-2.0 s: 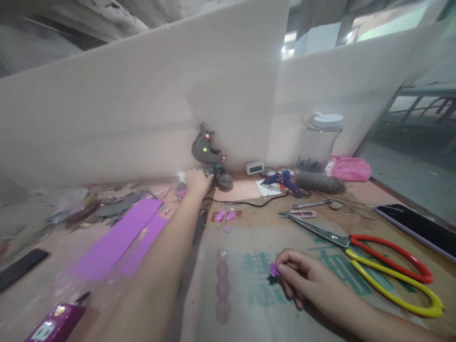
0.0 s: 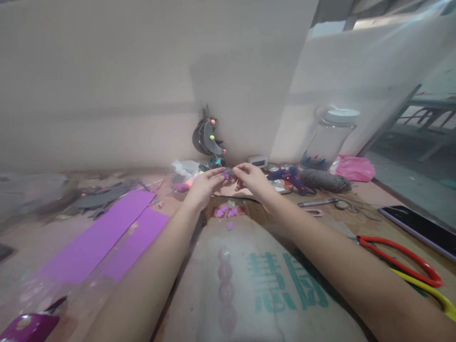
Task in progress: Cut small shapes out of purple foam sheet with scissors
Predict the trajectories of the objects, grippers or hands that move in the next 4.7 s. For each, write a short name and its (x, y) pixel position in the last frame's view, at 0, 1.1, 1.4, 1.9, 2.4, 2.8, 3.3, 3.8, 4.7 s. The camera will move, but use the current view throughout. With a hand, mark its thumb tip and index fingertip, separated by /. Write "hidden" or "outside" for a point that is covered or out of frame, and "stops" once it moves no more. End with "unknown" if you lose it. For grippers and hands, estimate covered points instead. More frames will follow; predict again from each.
left hand: (227, 177)/(225, 169) (230, 177)/(230, 171) (228, 177)/(229, 171) (230, 175)/(229, 171) (233, 177)/(229, 172) (229, 172)/(228, 172) (233, 176)/(231, 174) stops
right hand: (232, 169)/(233, 173) (232, 179)/(225, 172) (232, 179)/(226, 173) (231, 180)/(225, 173) (232, 173)/(233, 176) (232, 172)/(234, 178) (234, 165)/(235, 178) (232, 182)/(228, 176) (235, 179)/(224, 174)

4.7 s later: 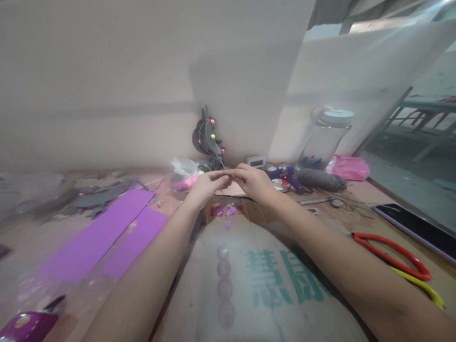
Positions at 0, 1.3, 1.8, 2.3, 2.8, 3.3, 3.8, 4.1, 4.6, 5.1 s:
small purple foam cutout: (232, 177) (233, 184) hidden hidden hidden (304, 242) (305, 245) (304, 245) (262, 234) (230, 226)
left hand: (231, 178)/(232, 175) (217, 175)/(215, 170) (226, 184)/(227, 183) (233, 207)/(230, 198) (240, 206)/(239, 209) (310, 248)/(304, 219) (306, 242)/(304, 229) (311, 251)/(302, 256) (237, 239)/(232, 247) (219, 216)/(221, 217)
right hand: (234, 178)/(222, 173) (234, 184)/(236, 190) (234, 220)/(230, 213) (295, 261)/(303, 268) (294, 264)/(300, 269) (328, 247)/(317, 258) (317, 251)/(316, 255) (317, 252)/(316, 257) (312, 247)/(309, 249) (307, 251)/(304, 253)

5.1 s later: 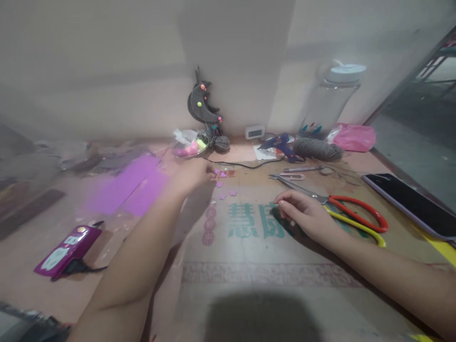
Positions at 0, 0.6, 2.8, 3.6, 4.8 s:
small purple foam cutout: (219, 184) (219, 184) hidden hidden (278, 226)
lavender pen: (302, 169) (302, 169) (302, 169) (302, 169) (331, 203)
left hand: (211, 176)/(213, 178) (218, 185)/(220, 184) (218, 184)/(226, 188) (239, 183)/(239, 186) (270, 231)/(270, 229)
right hand: (276, 202)/(277, 206) (278, 202)/(276, 204) (276, 207)/(272, 209) (282, 200)/(274, 201) (316, 183)/(301, 204)

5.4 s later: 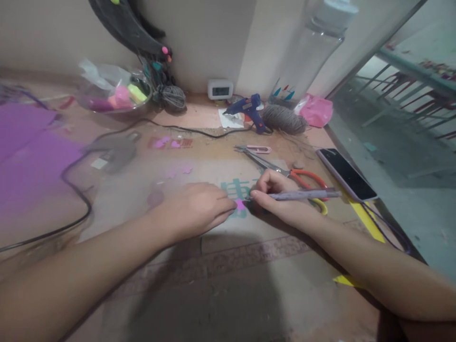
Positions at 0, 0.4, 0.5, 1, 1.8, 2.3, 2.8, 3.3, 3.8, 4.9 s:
small purple foam cutout: (240, 204) (238, 204) (237, 205) (239, 207) (238, 204) (240, 204) (213, 173) (191, 159) stops
small purple foam cutout: (187, 170) (187, 170) (187, 170) (187, 170) (187, 170) (187, 170) (185, 171) (182, 171) hidden (232, 205)
lavender pen: (294, 195) (285, 193) (285, 192) (283, 193) (282, 191) (289, 185) (289, 187) (286, 187) (286, 187) (274, 196)
left hand: (232, 212)/(231, 211) (233, 211)/(231, 210) (234, 211)/(231, 210) (233, 211)/(230, 210) (232, 210)/(229, 210) (233, 210)/(229, 209) (219, 196)/(217, 179) (187, 167)/(189, 171) (232, 208)/(231, 210) (226, 210)/(225, 212)
right hand: (249, 192)/(263, 194) (244, 191)/(259, 197) (243, 191)/(259, 197) (239, 193)/(255, 198) (244, 191)/(258, 197) (245, 181)/(261, 189) (249, 178)/(260, 187) (249, 180)/(256, 187) (250, 180)/(258, 187) (233, 192)/(249, 199)

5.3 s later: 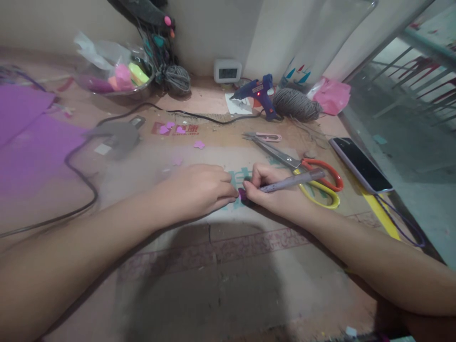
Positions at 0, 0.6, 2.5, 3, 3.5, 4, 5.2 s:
notched purple foam sheet: (39, 150) (39, 150) hidden (267, 224) (272, 221) (278, 220) (263, 218)
lavender pen: (286, 182) (284, 183) (290, 172) (320, 209) (315, 214) (403, 232) (304, 207)
right hand: (243, 183)/(261, 190) (242, 181)/(259, 188) (250, 166)/(252, 171) (288, 194)/(305, 187) (296, 199)/(310, 194) (316, 200)/(291, 202) (256, 198)/(271, 208)

